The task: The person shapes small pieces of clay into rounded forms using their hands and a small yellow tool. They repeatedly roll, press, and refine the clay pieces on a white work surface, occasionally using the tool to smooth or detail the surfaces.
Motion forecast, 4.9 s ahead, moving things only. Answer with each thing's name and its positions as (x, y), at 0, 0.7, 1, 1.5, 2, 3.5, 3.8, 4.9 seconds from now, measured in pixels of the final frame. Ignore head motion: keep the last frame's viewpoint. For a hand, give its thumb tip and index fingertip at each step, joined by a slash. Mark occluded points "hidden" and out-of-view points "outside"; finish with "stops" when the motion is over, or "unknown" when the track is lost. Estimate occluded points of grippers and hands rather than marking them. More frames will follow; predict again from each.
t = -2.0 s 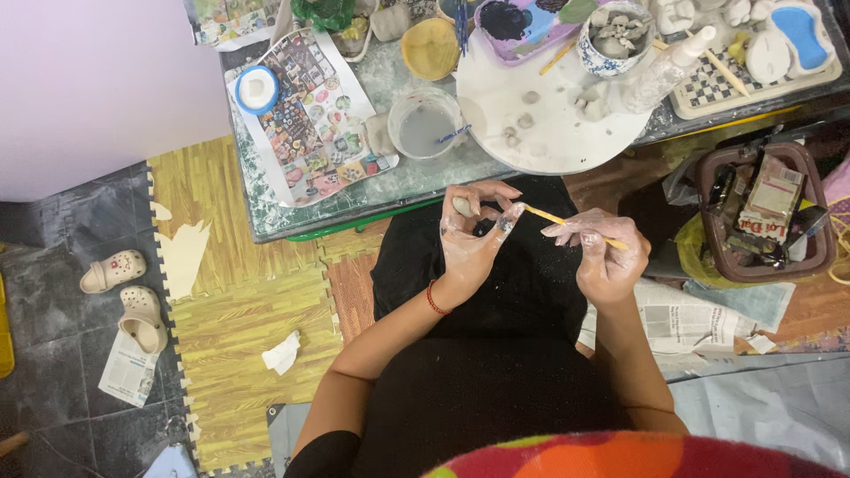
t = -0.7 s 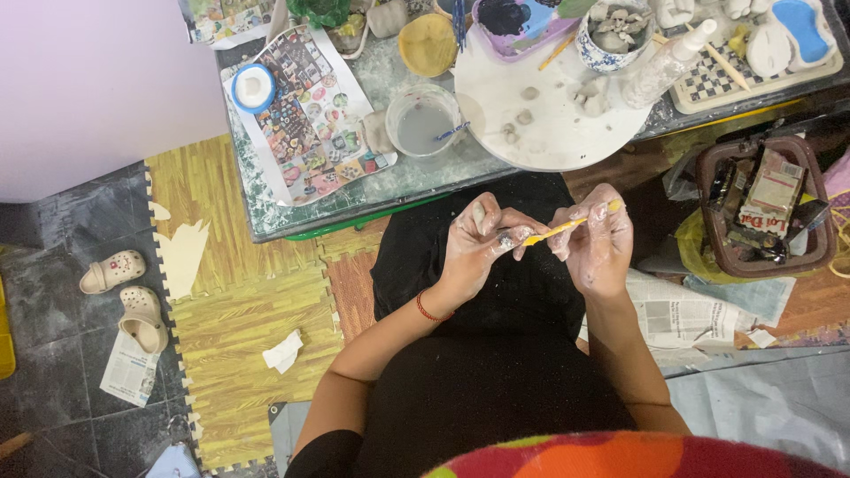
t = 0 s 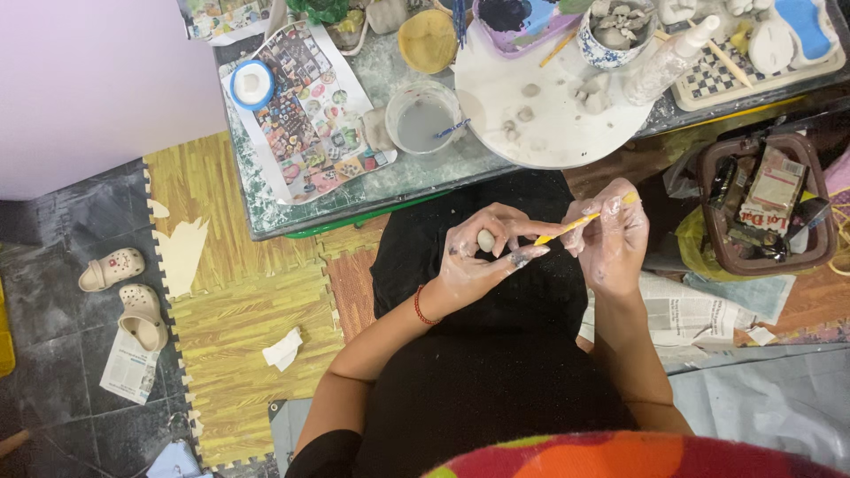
yellow sculpting tool: (584, 220) (579, 218) (583, 215) (597, 218) (588, 225) (565, 201) (565, 201) (578, 194)
short grey clay cylinder: (485, 240) (480, 247) (472, 253) (488, 256) (482, 233) (497, 143) (486, 140) hidden
left hand: (540, 248)/(499, 247) (532, 243)/(491, 244) (528, 241)/(482, 254) (531, 235)/(502, 249) (528, 224)/(495, 238) (504, 145)/(509, 120) (496, 141)/(502, 118) (499, 149)/(504, 108)
right hand: (614, 199)/(596, 212) (606, 195)/(588, 212) (611, 195)/(590, 212) (616, 206)/(607, 213) (590, 222)/(592, 219) (568, 196)/(570, 199) (568, 196)/(570, 201) (587, 190)/(587, 190)

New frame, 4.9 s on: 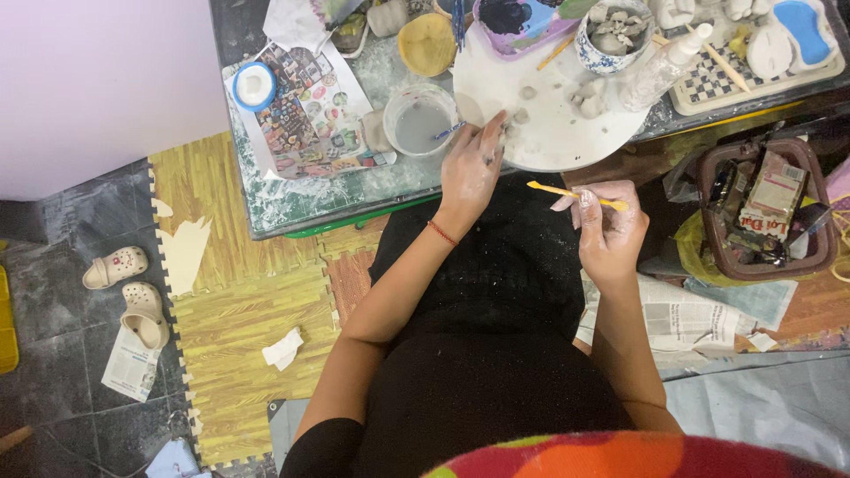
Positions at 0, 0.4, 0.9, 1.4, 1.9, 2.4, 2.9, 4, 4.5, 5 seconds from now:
yellow sculpting tool: (576, 195) (573, 196) (573, 197) (581, 200) (618, 205) (616, 192) (635, 248) (599, 259) (604, 262) (598, 270)
short grey clay cylinder: hidden hidden hidden (495, 153) (511, 223) (515, 228) (511, 231) (517, 253) (520, 249) (526, 254)
left hand: (498, 150)/(502, 109) (500, 145)/(507, 124) (508, 148)/(516, 111) (513, 153)/(501, 133) (512, 230)/(533, 213) (529, 241)/(514, 219) (497, 227)/(522, 243) (506, 255)/(530, 258) (510, 260)/(536, 246) (525, 272)/(532, 243)
right hand: (585, 192)/(586, 192) (581, 195)/(583, 193) (581, 195)/(581, 194) (597, 197)/(592, 195) (626, 204)/(606, 200) (614, 206)/(636, 196) (609, 251)/(608, 225) (579, 253)/(595, 250) (587, 256)/(602, 251) (578, 261)/(599, 259)

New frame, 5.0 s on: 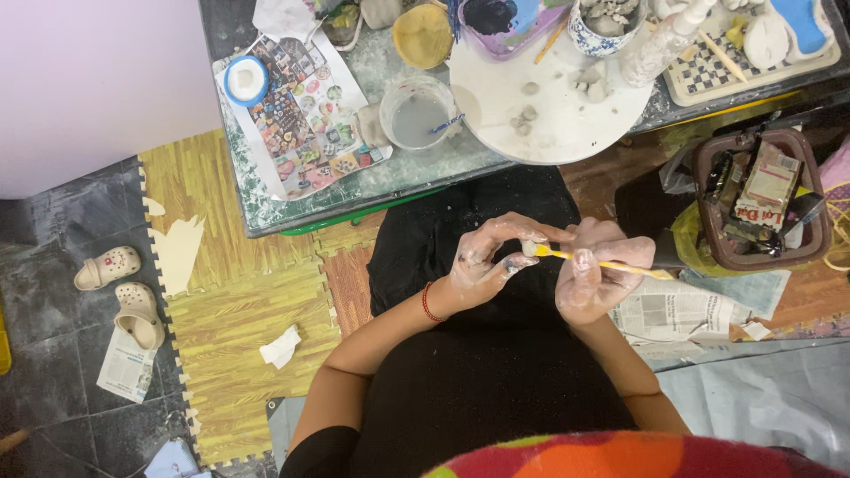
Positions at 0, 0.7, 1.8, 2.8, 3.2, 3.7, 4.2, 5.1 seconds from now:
yellow sculpting tool: (602, 263) (588, 259) (612, 248) (601, 258) (600, 252) (589, 230) (565, 228) (584, 284)
left hand: (528, 266)/(536, 236) (532, 262)/(538, 237) (543, 261)/(544, 234) (540, 252)/(532, 230) (538, 249)/(530, 228) (539, 257)/(535, 226) (535, 260)/(537, 229) (532, 251)/(535, 227)
right hand: (582, 254)/(603, 252) (578, 250)/(595, 250) (594, 238)/(609, 236) (581, 248)/(604, 246) (581, 236)/(599, 233) (562, 239)/(575, 245) (544, 237)/(561, 243) (569, 275)/(586, 264)

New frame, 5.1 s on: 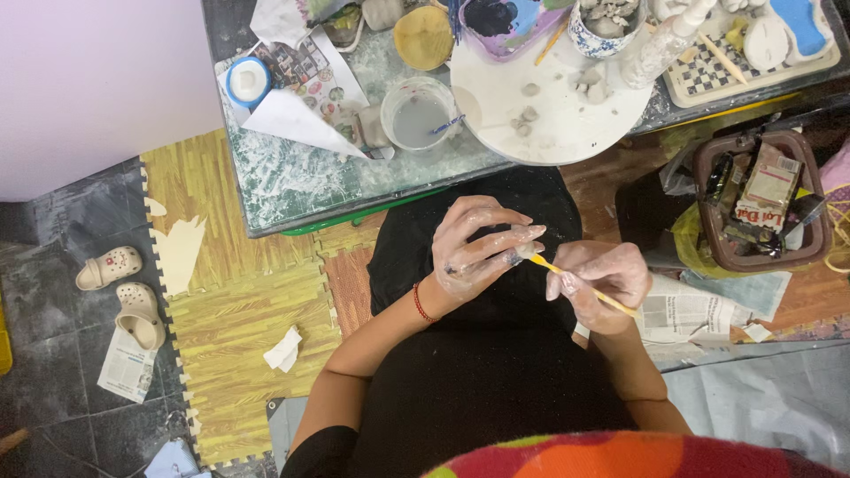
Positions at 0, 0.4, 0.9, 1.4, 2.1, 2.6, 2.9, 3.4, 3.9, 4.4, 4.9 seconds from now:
yellow sculpting tool: (583, 285) (581, 278) (583, 273) (600, 261) (597, 233) (621, 242) (603, 236) (597, 236) (610, 220) (614, 233) (575, 156)
short grey clay cylinder: (527, 251) (524, 249) (521, 252) (522, 250) (534, 254) (535, 260) (536, 258) (533, 257) (526, 249) (529, 241) (496, 198)
left hand: (530, 252)/(534, 228) (526, 250)/(533, 230) (523, 252)/(529, 235) (532, 261)/(533, 232) (533, 269)/(542, 241) (530, 275)/(544, 248) (532, 270)/(546, 245) (528, 272)/(542, 246) (531, 262)/(540, 239) (537, 256)/(538, 235) (500, 208)/(500, 186)
right hand: (567, 276)/(585, 265) (562, 262)/(583, 261) (566, 254)/(584, 255) (585, 243)/(601, 244) (590, 231)/(588, 234) (616, 239)/(613, 242) (590, 232)/(595, 234) (591, 233)/(591, 234) (607, 210)/(601, 224) (601, 223)/(614, 225) (579, 149)/(561, 152)

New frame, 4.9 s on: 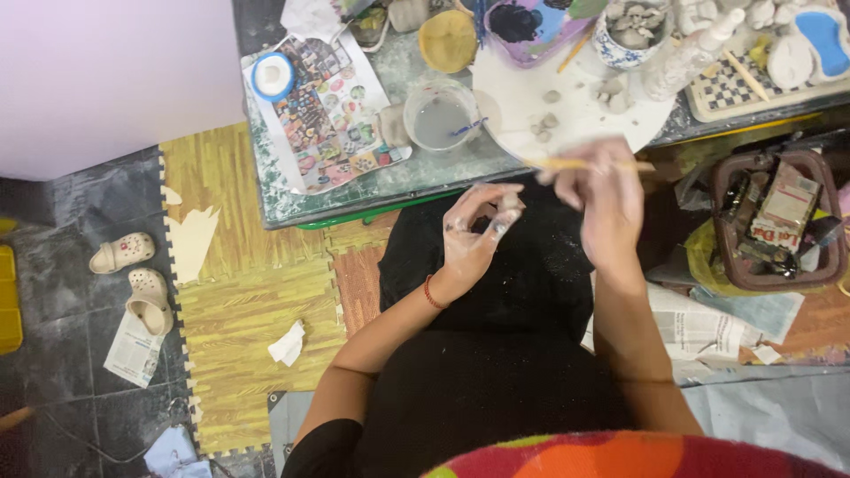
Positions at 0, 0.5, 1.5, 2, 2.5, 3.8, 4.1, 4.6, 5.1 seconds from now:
yellow sculpting tool: (591, 165) (475, 114) (576, 201) (587, 202) (590, 204) (600, 200) (584, 217) (624, 209) (620, 210)
short grey clay cylinder: (510, 203) (469, 172) (517, 226) (523, 232) (522, 233) (531, 233) (531, 236) (533, 231) (532, 214)
left hand: (514, 213)/(514, 191) (476, 177)/(470, 159) (520, 233)/(519, 213) (525, 238)/(527, 217) (524, 240)/(523, 220) (532, 242)/(534, 221) (534, 243)/(534, 224) (536, 244)/(538, 203) (525, 219)/(544, 183)
right hand: (595, 158)/(578, 160) (456, 116)/(469, 108) (608, 171)/(588, 193) (619, 172)/(603, 198) (618, 173)/(602, 193) (631, 172)/(617, 190) (620, 191)/(600, 208) (662, 186)/(640, 201) (641, 197)/(634, 204)

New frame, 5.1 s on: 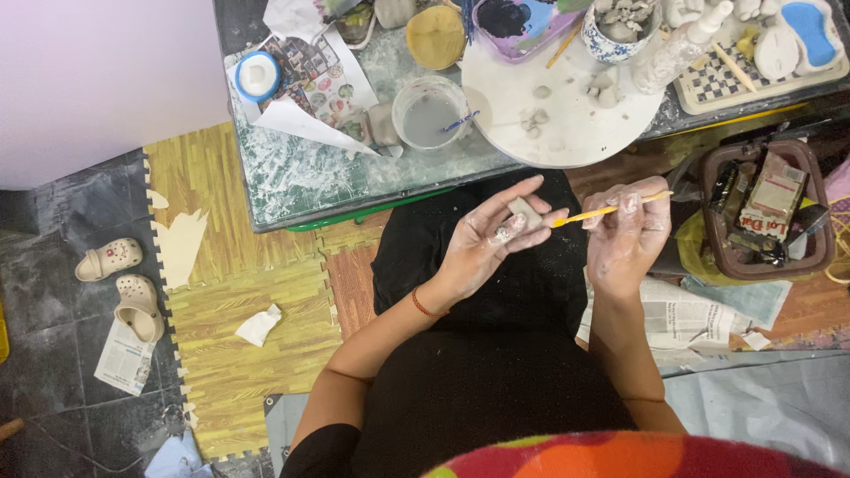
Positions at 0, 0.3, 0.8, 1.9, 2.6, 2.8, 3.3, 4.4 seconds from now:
yellow sculpting tool: (611, 208) (605, 227) (583, 221) (582, 228) (577, 228) (578, 222) (629, 175) (565, 118)
short grey clay cylinder: (525, 214) (521, 229) (520, 238) (519, 237) (518, 241) (517, 240) (522, 233) (528, 232)
left hand: (518, 220)/(536, 183) (505, 226)/(526, 214) (508, 222)/(519, 243) (503, 224)/(520, 239) (500, 226)/(520, 245) (501, 224)/(522, 241) (509, 229)/(525, 227) (525, 231)/(546, 229)
right hand: (632, 195)/(625, 202) (623, 219)/(618, 220) (597, 207)/(592, 208) (596, 213)/(597, 215) (589, 218)/(587, 215) (592, 212)/(590, 211) (634, 167)/(639, 171) (523, 250)/(529, 211)

